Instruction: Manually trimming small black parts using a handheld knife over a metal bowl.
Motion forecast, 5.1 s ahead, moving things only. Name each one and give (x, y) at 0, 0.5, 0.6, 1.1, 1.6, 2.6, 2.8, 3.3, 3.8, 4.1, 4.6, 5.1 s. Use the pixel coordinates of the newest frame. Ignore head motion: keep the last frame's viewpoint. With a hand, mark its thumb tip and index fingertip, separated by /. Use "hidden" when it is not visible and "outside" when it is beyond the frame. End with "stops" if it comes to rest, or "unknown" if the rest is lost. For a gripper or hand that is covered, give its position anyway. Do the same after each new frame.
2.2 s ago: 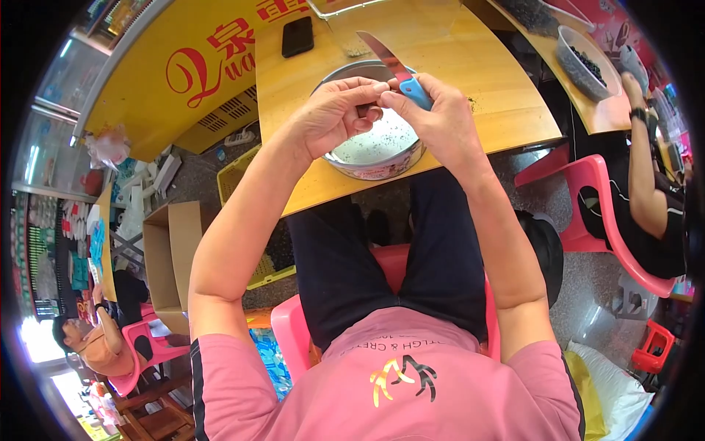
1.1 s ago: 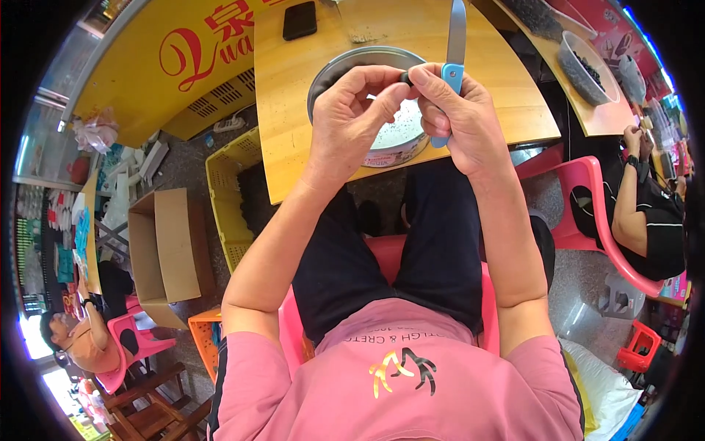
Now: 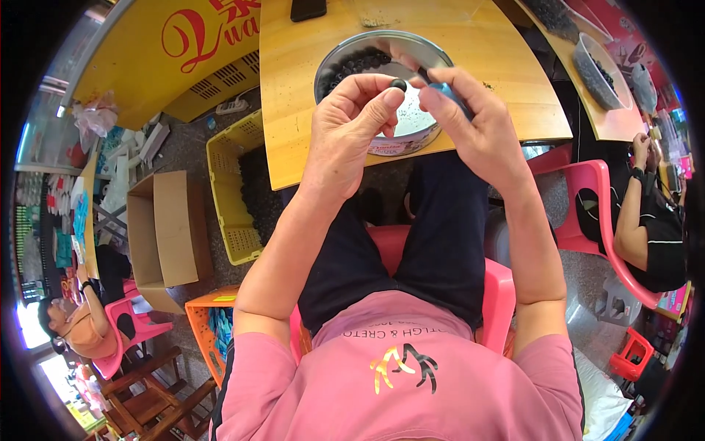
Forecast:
knife with blue handle: (430, 80) (411, 95) (411, 94) (442, 65) (432, 78) (404, 106) (420, 90) (421, 92) (478, 60) (473, 59) (475, 57) (464, 72)
small black part: (398, 85) (396, 94) (397, 93) (378, 100) (394, 102) (391, 99) (393, 110) (382, 110) hidden hidden hidden hidden
small black part: hidden hidden hidden (374, 88) (374, 88) (374, 88) (374, 88) (374, 88) (374, 88) (382, 82) (394, 73) (416, 92)
left hand: (397, 92)/(396, 86) (398, 102)/(396, 91) (398, 102)/(395, 90) (375, 111)/(376, 95) (390, 119)/(389, 97) (387, 110)/(387, 97) (390, 118)/(391, 103) (376, 125)/(377, 103) (275, 112)/(275, 102) (369, 83)/(368, 78) (391, 83)/(391, 68) (422, 108)/(416, 80)
right hand: (428, 94)/(423, 81) (429, 106)/(427, 89) (428, 106)/(427, 88) (433, 83)/(428, 72) (407, 88)/(402, 101) (422, 112)/(419, 91) (426, 102)/(426, 83) (399, 102)/(386, 111) (458, 70)/(449, 80) (457, 70)/(447, 75) (455, 69)/(447, 77) (434, 79)/(422, 81)

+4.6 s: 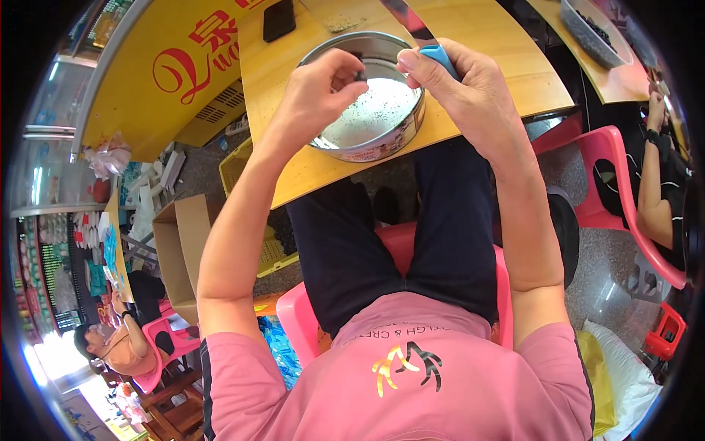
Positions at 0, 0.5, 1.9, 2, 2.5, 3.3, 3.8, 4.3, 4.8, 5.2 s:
knife with blue handle: (426, 42) (410, 64) (368, 99) (358, 101) (356, 99) (383, 79) (359, 106) (345, 113) (374, 84) (424, 44)
small black part: (360, 77) (365, 98) (329, 98) (328, 97) (333, 99) (345, 110) (330, 111) (326, 111) (346, 126) (241, 154)
left hand: (359, 87)/(357, 72) (379, 112)/(362, 86) (328, 109)/(328, 94) (326, 109)/(326, 94) (330, 111)/(330, 94) (344, 126)/(340, 105) (330, 127)/(329, 107) (324, 127)/(323, 105) (345, 140)/(343, 121) (245, 163)/(236, 153)
right hand: (405, 62)/(404, 71) (375, 81)/(370, 85) (371, 108)/(372, 89) (371, 110)/(369, 92) (374, 105)/(369, 88) (362, 105)/(360, 100) (353, 128)/(355, 108) (369, 113)/(358, 96) (355, 115)/(363, 113) (401, 65)/(406, 64)

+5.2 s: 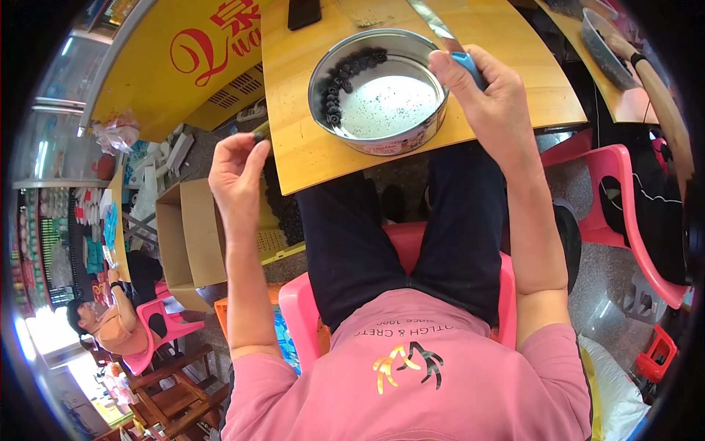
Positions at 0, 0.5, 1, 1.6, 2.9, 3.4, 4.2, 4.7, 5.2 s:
knife with blue handle: (454, 46) (426, 66) (443, 48) (435, 62) (392, 90) (413, 66) (430, 62) stops
small black part: hidden hidden (393, 72) (396, 90) (367, 86) (345, 103) hidden hidden hidden
left hand: (262, 145)/(254, 136) (349, 93)/(348, 86) (395, 86)/(396, 68) (404, 101)/(394, 86) (367, 98)/(364, 84) (346, 116)/(338, 98) (377, 79)/(380, 67) (360, 80)/(367, 66) (379, 89)/(385, 74)
right hand: (432, 63)/(434, 63) (422, 75)/(434, 71) (425, 66)/(421, 75) (403, 79)/(407, 87) (408, 100)/(402, 81) (422, 83)/(420, 62) (433, 70)/(439, 63) stops

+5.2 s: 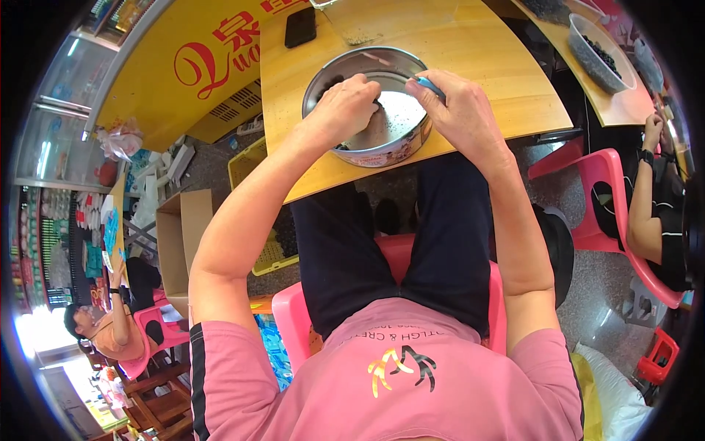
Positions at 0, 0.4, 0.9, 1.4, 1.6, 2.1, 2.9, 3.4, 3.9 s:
knife with blue handle: (413, 78) (429, 65) (425, 70) (421, 71) (423, 72) (386, 96) (418, 68) (409, 83) (435, 63)
small black part: (376, 103) (385, 77) (385, 87) (384, 97) (388, 95) (359, 94) (370, 123) (374, 113) (250, 147)
left hand: (370, 105)/(376, 91) (382, 85)/(390, 74) (385, 98)/(385, 83) (392, 109)/(383, 95) (394, 108)/(388, 96) (359, 101)/(360, 94) (362, 130)/(364, 118) (369, 125)/(374, 103) (253, 157)/(251, 148)
right hand: (413, 86)/(422, 81) (410, 76)/(404, 82) (405, 86)/(399, 89) (396, 86)/(394, 90) (401, 84)/(397, 89) (387, 102)/(388, 87) (408, 84)/(413, 78) (389, 99)/(381, 108) (417, 74)/(408, 82)

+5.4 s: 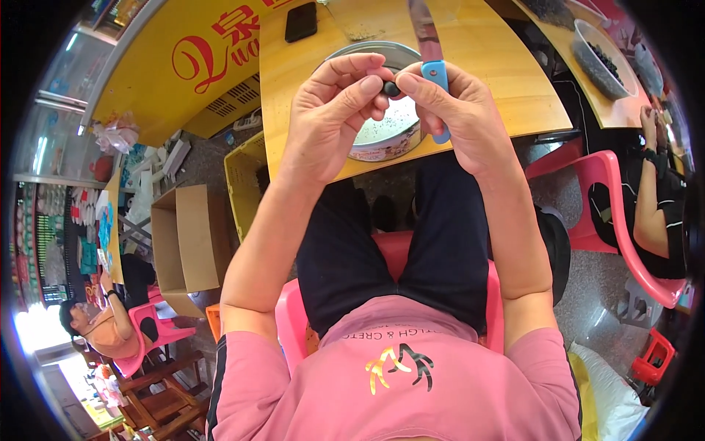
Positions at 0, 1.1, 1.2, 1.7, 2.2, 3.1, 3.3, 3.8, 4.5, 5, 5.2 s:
knife with blue handle: (433, 64) (417, 75) (390, 89) (381, 97) (399, 81) (414, 75) (418, 79) (409, 80) (426, 68) stops
small black part: (390, 88) (374, 98) (360, 93) (354, 100) (360, 102) hidden hidden hidden hidden hidden hidden
left hand: (372, 80)/(378, 60) (373, 106)/(375, 95) (361, 102)/(365, 92) (353, 104)/(357, 96) (356, 111)/(363, 92) (243, 157)/(238, 147) (328, 98)/(326, 95) (331, 102)/(333, 98) (386, 91)/(387, 71) (391, 97)/(391, 83) (387, 100)/(388, 86)
right hand: (408, 78)/(401, 82) (394, 94)/(392, 95) (386, 103)/(393, 88) (385, 104)/(385, 88) (382, 102)/(384, 95) (410, 81)/(414, 94) (405, 90)/(413, 102) (399, 91)/(410, 104) (398, 82)/(396, 86) stops

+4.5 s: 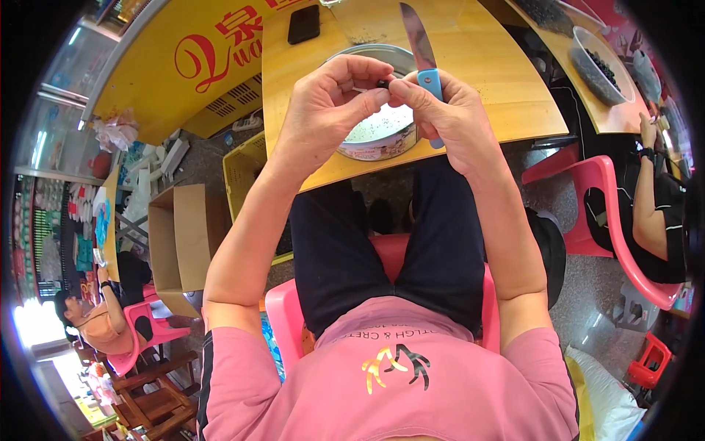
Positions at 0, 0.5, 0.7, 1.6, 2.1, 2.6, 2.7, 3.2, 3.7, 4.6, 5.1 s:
knife with blue handle: (427, 72) (433, 70) (430, 70) (374, 98) (405, 89) (393, 88) (407, 81) (417, 84) (412, 81) (422, 78) (424, 79)
small black part: (382, 85) (390, 92) (389, 92) (360, 94) (376, 124) (361, 123) (316, 123) hidden hidden hidden hidden
left hand: (388, 93)/(390, 74) (393, 99)/(393, 85) (389, 102)/(389, 89) (356, 104)/(357, 94) (366, 123)/(367, 106) (348, 131)/(350, 112) (308, 134)/(307, 118) (299, 110)/(303, 102) (340, 96)/(340, 93) (387, 111)/(383, 83) (386, 110)/(380, 95)
right hand: (400, 85)/(398, 89) (402, 84)/(400, 87) (404, 87)/(399, 91) (384, 107)/(385, 91) (401, 94)/(404, 85) (383, 102)/(371, 107) (392, 98)/(385, 100) (405, 94)/(413, 102) (401, 90)/(412, 102) (394, 90)/(390, 98) (395, 89)/(389, 94)

